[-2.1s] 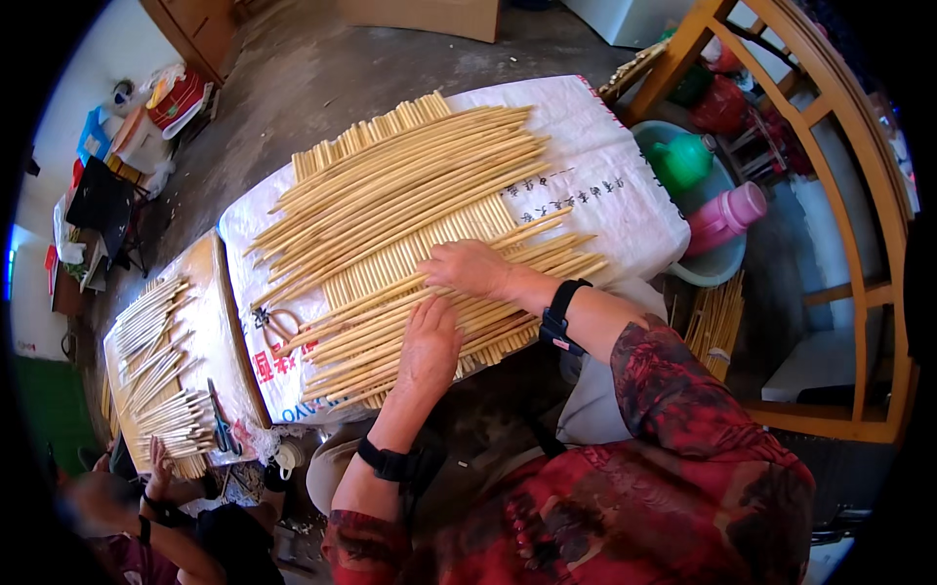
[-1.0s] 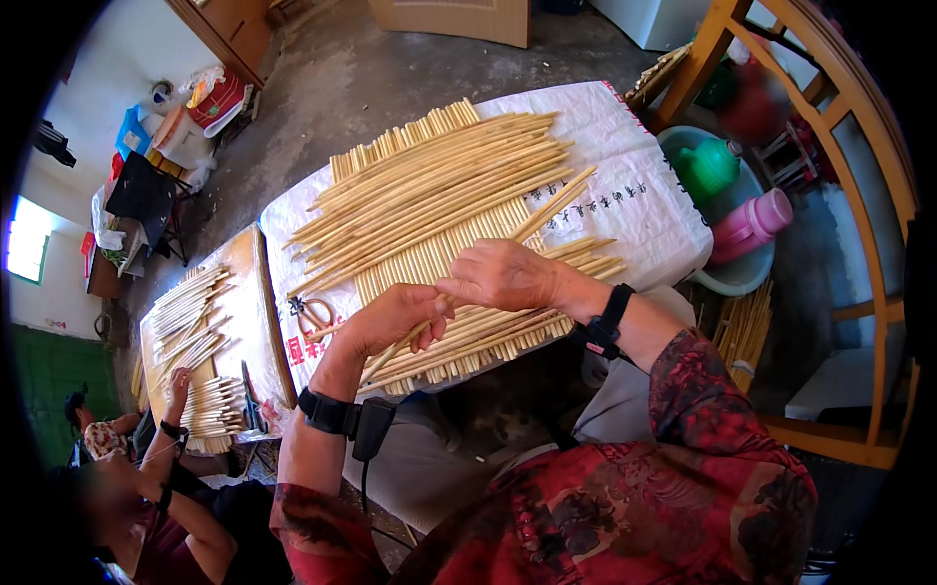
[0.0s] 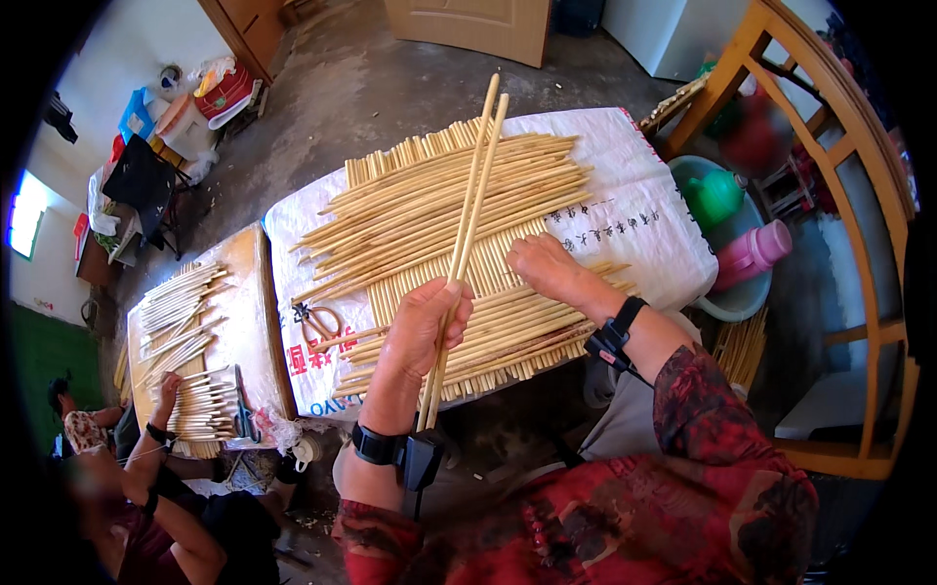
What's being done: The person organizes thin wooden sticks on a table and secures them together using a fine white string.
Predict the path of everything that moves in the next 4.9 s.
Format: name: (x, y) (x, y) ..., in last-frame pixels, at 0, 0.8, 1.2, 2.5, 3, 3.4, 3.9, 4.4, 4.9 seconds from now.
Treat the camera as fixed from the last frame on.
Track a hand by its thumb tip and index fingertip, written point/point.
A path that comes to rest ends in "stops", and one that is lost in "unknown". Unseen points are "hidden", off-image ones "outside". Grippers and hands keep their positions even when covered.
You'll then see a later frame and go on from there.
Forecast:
pair of thin wooden sticks: (460, 263) (457, 267) (460, 263) (469, 274) (474, 280) (480, 286) (487, 291) (483, 285) (473, 278)
fine white string with needle: (515, 257) (482, 284) (484, 283) (495, 296) (502, 298) (502, 299) (500, 301) (493, 292) (483, 280)
left hand: (456, 282)/(468, 295) (453, 278)/(469, 291) (456, 277)/(472, 289) (465, 287)/(478, 303) (472, 294)/(485, 310) (479, 295)/(494, 310) (486, 301)/(497, 316) (476, 296)/(467, 311) (468, 291)/(467, 309)
right hand: (521, 264)/(525, 269) (495, 292)/(480, 276) (499, 292)/(480, 279) (512, 298)/(503, 300) (518, 305)/(509, 305) (516, 302)/(508, 306) (507, 299)/(504, 303) (498, 293)/(493, 300) (481, 280)/(478, 296)

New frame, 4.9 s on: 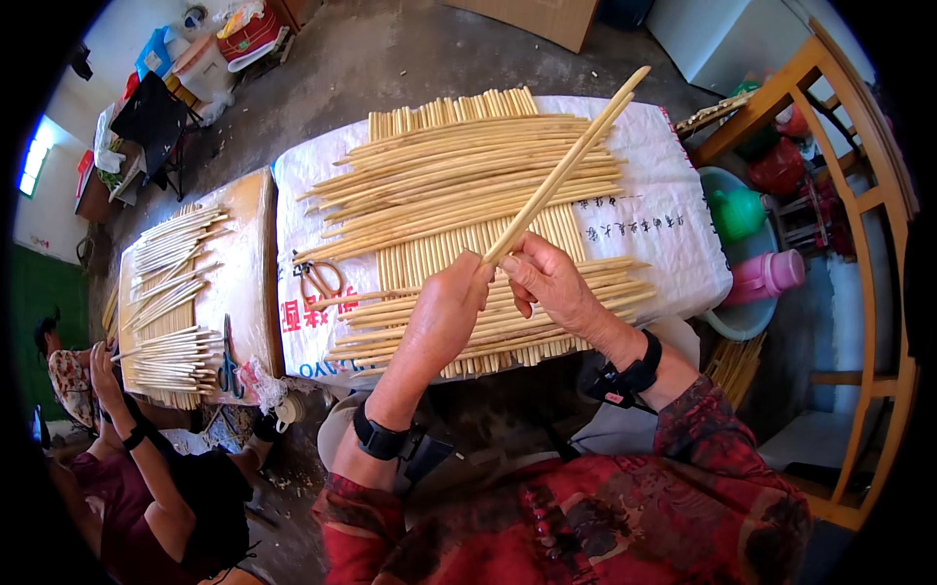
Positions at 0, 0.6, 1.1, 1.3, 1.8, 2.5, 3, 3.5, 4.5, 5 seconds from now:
pair of thin wooden sticks: (495, 254) (500, 238) (478, 239) (476, 244) (478, 246) (469, 244) (476, 258) (474, 268) (474, 261) (485, 268)
fine white string with needle: (507, 257) (498, 278) (522, 222) (532, 198) (555, 139) (482, 233) (497, 189) (492, 196) (485, 205) (488, 206)
left hand: (489, 267)/(484, 286) (486, 259)/(475, 269) (480, 243)/(470, 251) (478, 249)/(471, 256) (475, 252)/(462, 259) (471, 250)/(464, 254) (476, 260)/(464, 265) (470, 271)/(462, 275) (491, 274)/(485, 248) (521, 294)/(511, 256)
right hand: (505, 258)/(498, 274) (494, 230)/(485, 240) (479, 232)/(496, 229) (472, 206)/(487, 215) outside (490, 236)/(492, 230) (504, 160)/(503, 165) (499, 159)/(496, 166) (490, 171)/(487, 177) (486, 163)/(483, 171)

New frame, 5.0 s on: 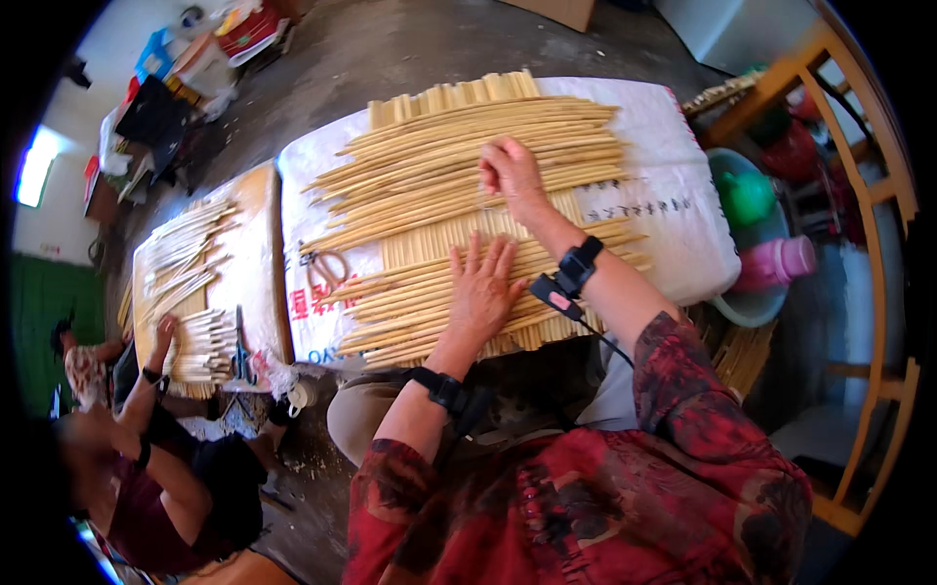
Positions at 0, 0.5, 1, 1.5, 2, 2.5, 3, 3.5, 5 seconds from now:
pair of thin wooden sticks: hidden hidden hidden hidden (462, 208) (462, 208) (464, 206) (454, 217) (434, 198)
fine white string with needle: (486, 193) (506, 199) (513, 212) (540, 256) (524, 245) (512, 232) (513, 226) (502, 236) (474, 261)
left hand: (522, 279)/(511, 241) (512, 289)/(504, 252) (519, 287)/(510, 249) (518, 285)/(509, 248) (472, 249)/(469, 254) (476, 248)/(472, 252) (492, 250)/(487, 252) (498, 249)/(497, 257) (404, 195)/(424, 186)
right hand: (481, 150)/(480, 158) (478, 152)/(476, 160) (513, 172)/(514, 174) (562, 178)/(559, 174) (555, 212)/(558, 213) (550, 225)/(550, 224) (541, 198)/(537, 195) (541, 201)/(536, 195) (532, 207)/(529, 213)

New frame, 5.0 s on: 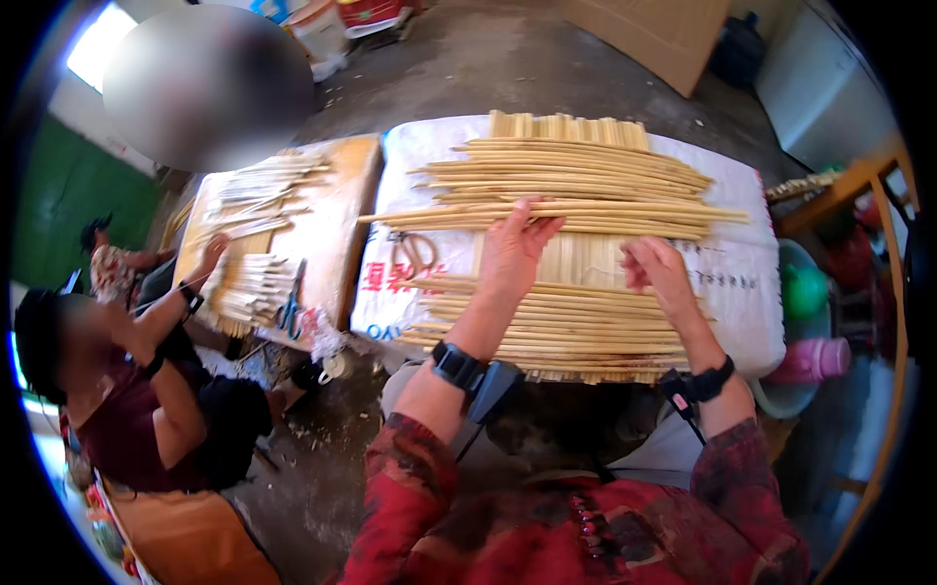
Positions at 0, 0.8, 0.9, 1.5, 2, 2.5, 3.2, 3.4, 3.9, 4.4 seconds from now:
pair of thin wooden sticks: (549, 214) (600, 221) (591, 223) (595, 227) (605, 229) (604, 239) stops
fine white string with needle: (603, 273) (709, 264) (704, 265) (669, 272) (669, 272) (669, 272) hidden hidden hidden hidden
left hand: (520, 202)/(540, 201) (528, 221)/(542, 215) (534, 224)/(546, 217) (545, 217)/(562, 215) (540, 221)/(555, 219) (553, 230)/(566, 226) (553, 230)/(561, 228) (547, 230)/(555, 226) (540, 230)/(550, 225) (538, 233)/(547, 230)
right hand: (630, 248)/(624, 253) (671, 216)/(658, 216) (673, 219)/(662, 219) (698, 226)/(688, 224) (665, 232)/(655, 225) (655, 243)/(646, 236) (651, 246)/(645, 238) (646, 244)/(638, 237) (642, 243)/(630, 237) (640, 244)/(625, 238)

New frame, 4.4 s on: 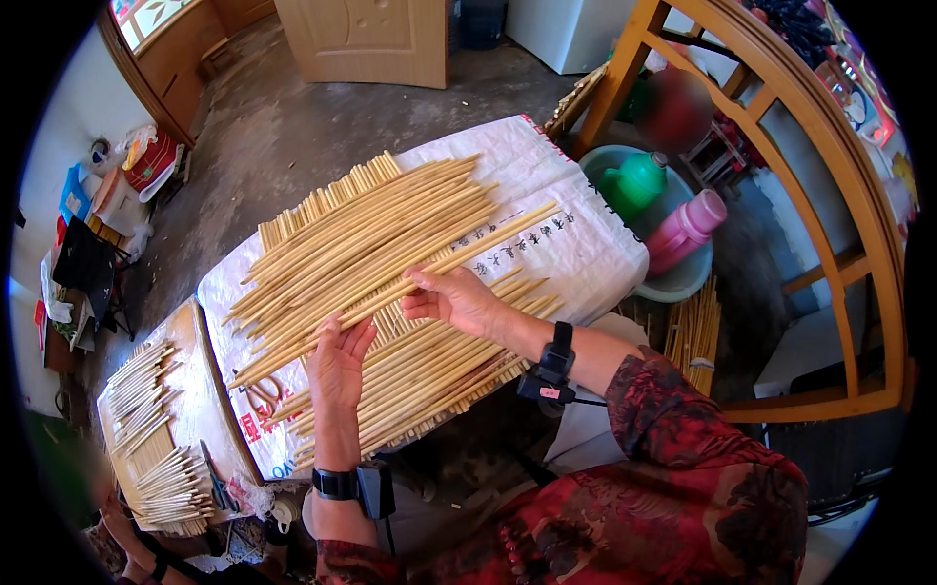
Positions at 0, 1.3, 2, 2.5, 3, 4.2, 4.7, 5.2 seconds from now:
pair of thin wooden sticks: (392, 291) (376, 297) (400, 298) (400, 302) (395, 306) (378, 318) (382, 313) (389, 327)
left hand: (331, 320)/(341, 310) (327, 320)/(335, 310) (333, 324)/(342, 313) (333, 327)/(343, 315) (340, 327)/(351, 315) (348, 326)/(362, 316) (339, 331)/(361, 333) (384, 360)/(385, 355)
right hand: (420, 273)/(408, 274) (410, 312)/(412, 310) (405, 312)/(387, 293) (402, 318)/(389, 299) (411, 312)/(400, 295) (416, 312)/(403, 296) (410, 314)/(399, 297) (404, 331)/(394, 317)

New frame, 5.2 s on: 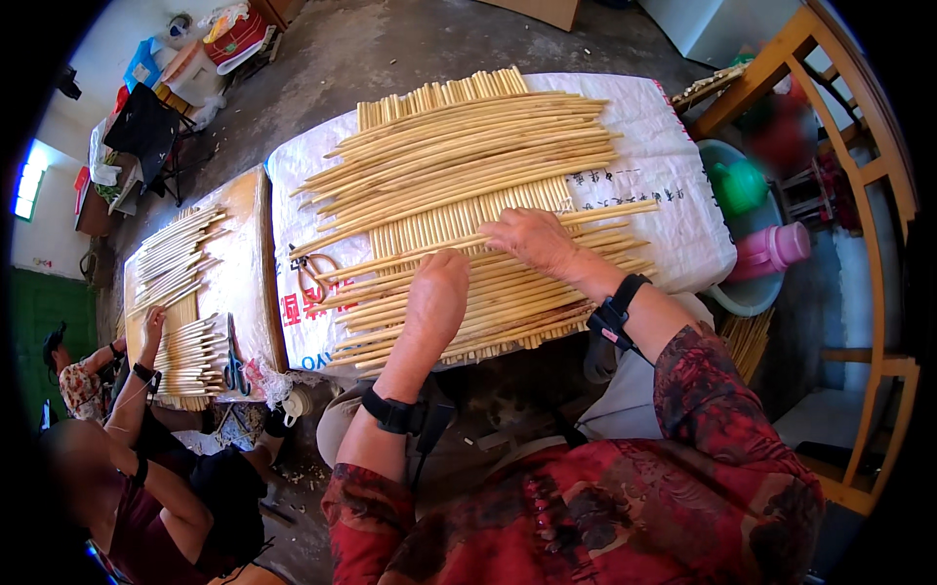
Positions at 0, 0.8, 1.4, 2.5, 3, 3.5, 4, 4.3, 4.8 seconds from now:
pair of thin wooden sticks: (480, 238) (476, 243) (476, 243) (477, 240) (481, 238) (482, 248) (487, 242) (464, 227) (460, 220)
left hand: (466, 271)/(468, 266) (468, 278)/(469, 270) (469, 275)/(467, 272) (455, 247)/(456, 237) (471, 245)/(464, 245) (470, 252)/(469, 267) (479, 252)/(474, 270) (456, 239)/(454, 259) (453, 228)/(456, 246)
right hand: (492, 248)/(486, 231) (489, 251)/(488, 237) (489, 251)/(486, 237) (490, 248)/(484, 235) (493, 247)/(485, 235) (492, 252)/(487, 239) (501, 245)/(493, 231) (530, 203)/(528, 184) (549, 209)/(546, 210)

